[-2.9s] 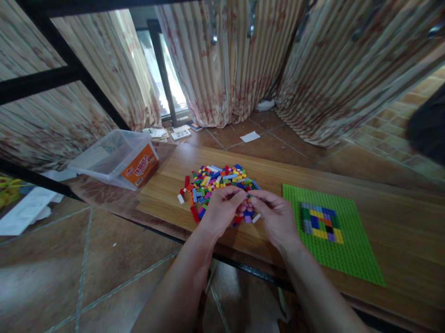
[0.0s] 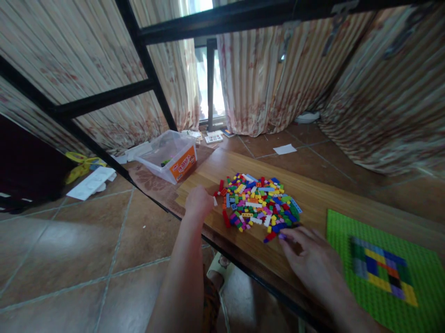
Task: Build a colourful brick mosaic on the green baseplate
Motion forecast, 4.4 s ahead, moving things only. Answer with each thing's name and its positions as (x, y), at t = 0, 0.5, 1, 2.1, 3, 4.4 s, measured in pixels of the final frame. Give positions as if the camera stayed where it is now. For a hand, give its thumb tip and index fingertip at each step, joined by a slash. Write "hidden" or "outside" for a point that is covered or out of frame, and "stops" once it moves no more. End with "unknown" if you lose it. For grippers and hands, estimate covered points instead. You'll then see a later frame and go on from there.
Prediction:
left hand: (206, 198)/(207, 195) (217, 197)/(220, 195) (241, 188)/(241, 186) (269, 200)/(284, 198) (259, 195)/(273, 190) (263, 196)/(275, 191)
right hand: (281, 238)/(279, 235) (280, 235)/(277, 233) (289, 230)/(285, 231) (302, 229)/(294, 227) (308, 225)/(295, 215) (305, 234)/(293, 230)

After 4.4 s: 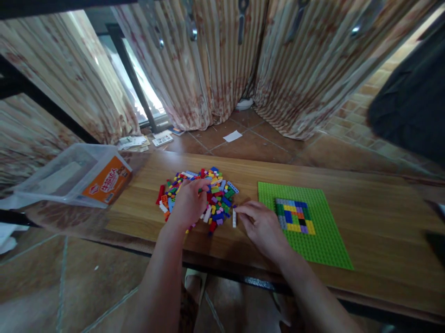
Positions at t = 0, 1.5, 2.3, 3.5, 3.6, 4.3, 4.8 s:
long white brick: (234, 218) (285, 195) (295, 197) (290, 199) (291, 199) (291, 200) (294, 201)
left hand: (201, 192)/(211, 183) (245, 195)/(248, 182) (282, 211)/(273, 187) (278, 209)/(286, 197) (278, 210)/(285, 197) (277, 211)/(285, 195) (230, 174)/(230, 167)
right hand: (241, 214)/(232, 214) (293, 198)/(287, 198) (302, 198)/(299, 196) (304, 201)/(292, 200) (304, 201)/(292, 200) (302, 201)/(292, 198) (315, 191)/(309, 187)

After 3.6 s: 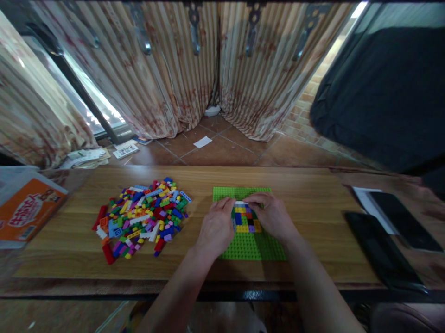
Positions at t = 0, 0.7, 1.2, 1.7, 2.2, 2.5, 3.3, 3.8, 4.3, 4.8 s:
long white brick: (154, 232) (154, 232) (154, 232) (154, 232) (155, 236) (157, 234) (175, 219) (215, 213) (241, 206) (241, 204)
left hand: (228, 215)/(236, 201) (228, 217)/(235, 200) (170, 188)/(172, 180) (109, 198)/(112, 191) (89, 203)/(95, 196) (90, 203)/(94, 197) (167, 217)/(175, 212) (206, 208)/(211, 212) (225, 212)/(231, 200) (231, 215)/(235, 202)
right hand: (251, 203)/(241, 203) (250, 203)/(242, 201) (252, 194)/(250, 190) (173, 240)/(169, 239) (147, 248)/(156, 237) (149, 241)/(160, 237) (180, 217)/(184, 225) (224, 213)/(218, 212) (249, 206)/(247, 206) (249, 206)/(250, 205)

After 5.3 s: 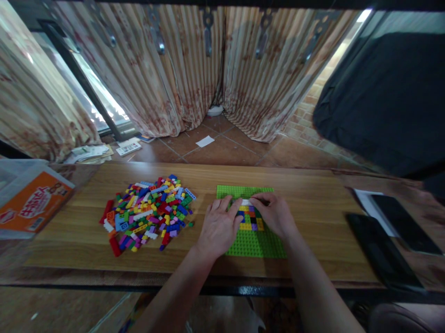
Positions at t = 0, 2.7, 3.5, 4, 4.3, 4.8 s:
small lavender brick: hidden hidden (242, 199) (232, 202) stops
left hand: (241, 217)/(241, 202) (235, 223)/(235, 242) (226, 224)/(228, 213) (227, 223)/(230, 204) (229, 227)/(232, 205) (230, 228)/(232, 206)

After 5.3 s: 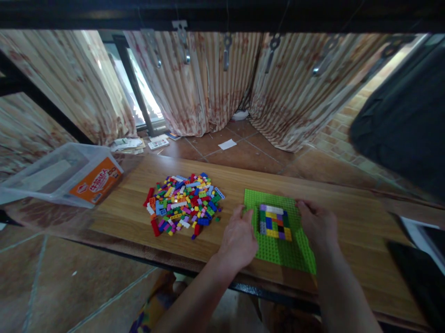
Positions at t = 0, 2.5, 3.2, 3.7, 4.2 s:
left hand: (249, 227)/(253, 212) (235, 217)/(241, 218) (240, 221)/(245, 223) (243, 218)/(247, 220) (243, 217)/(248, 220)
right hand: (298, 202)/(293, 201) (191, 221)/(192, 219) (229, 224)/(219, 199) (204, 200)/(204, 192) (203, 195)/(204, 197)

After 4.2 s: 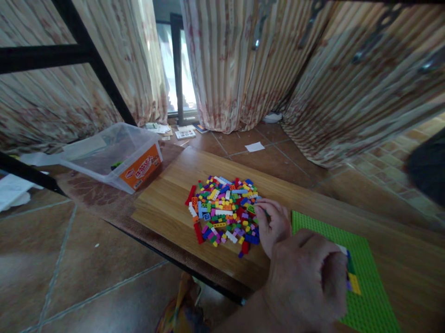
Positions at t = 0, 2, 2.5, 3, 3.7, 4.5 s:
small pink brick: hidden hidden (219, 237) (234, 226) (255, 211) (259, 211)
right hand: (258, 207)/(254, 208) (213, 247)/(215, 236) (213, 241)/(218, 239) unknown

